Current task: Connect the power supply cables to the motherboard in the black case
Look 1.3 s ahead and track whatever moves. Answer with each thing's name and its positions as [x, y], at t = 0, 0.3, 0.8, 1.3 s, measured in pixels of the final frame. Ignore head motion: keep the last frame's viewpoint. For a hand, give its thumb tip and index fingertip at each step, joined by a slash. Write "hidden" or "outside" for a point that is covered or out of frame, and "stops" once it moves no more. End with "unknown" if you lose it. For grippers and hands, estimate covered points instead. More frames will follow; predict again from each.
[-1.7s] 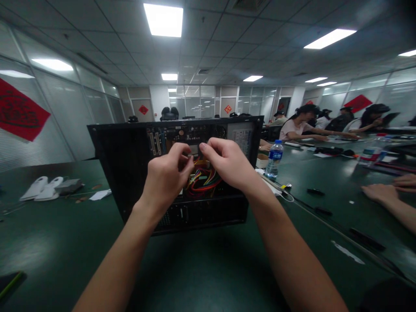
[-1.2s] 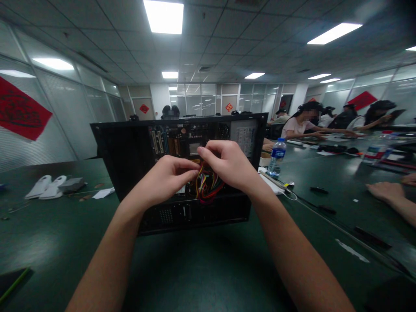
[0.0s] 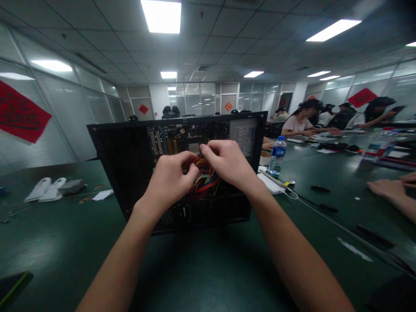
left hand: [196, 166]/[200, 162] [205, 167]/[206, 174] [202, 172]/[198, 182] [217, 181]/[211, 187]

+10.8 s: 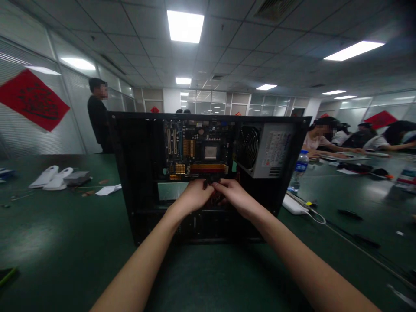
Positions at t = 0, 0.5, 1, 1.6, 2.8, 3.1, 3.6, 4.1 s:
left hand: [212, 187]/[214, 193] [212, 184]/[213, 192] [212, 181]/[213, 188] [213, 186]/[212, 189] [213, 183]/[216, 186] [214, 182]/[215, 185] [211, 186]/[213, 187] [213, 184]/[211, 186]
right hand: [208, 184]/[208, 189] [212, 180]/[212, 184] [211, 181]/[213, 185] [212, 182]/[210, 184] [215, 180]/[216, 186] stops

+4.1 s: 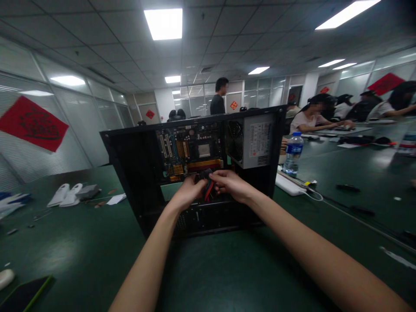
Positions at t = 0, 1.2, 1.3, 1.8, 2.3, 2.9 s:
left hand: [209, 180]/[207, 183] [206, 185]/[212, 176] [205, 186]/[211, 173] [206, 181]/[209, 192] [203, 183]/[202, 189] [201, 182]/[199, 188]
right hand: [205, 175]/[211, 181] [205, 181]/[210, 186] [209, 175]/[215, 180] [215, 170]/[218, 175] [210, 175]/[216, 179] [211, 175]/[216, 179]

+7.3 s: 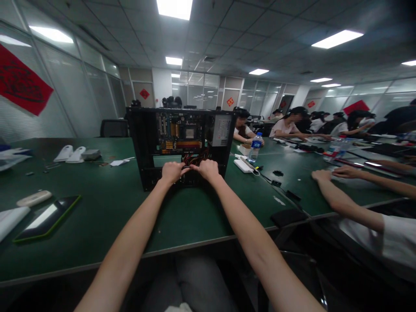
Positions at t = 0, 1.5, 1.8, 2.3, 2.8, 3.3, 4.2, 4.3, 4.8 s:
open black computer case: [183, 148] [183, 145] [185, 145] [185, 144] [184, 144] [184, 143] [184, 142] stops
left hand: [190, 169]/[182, 167] [191, 169]/[183, 169] [191, 171]/[183, 171] [191, 170]/[183, 171] [179, 170]/[165, 173] stops
right hand: [190, 164]/[203, 167] [191, 165]/[204, 167] [191, 167]/[204, 169] [192, 167]/[204, 169] [199, 169]/[210, 169] stops

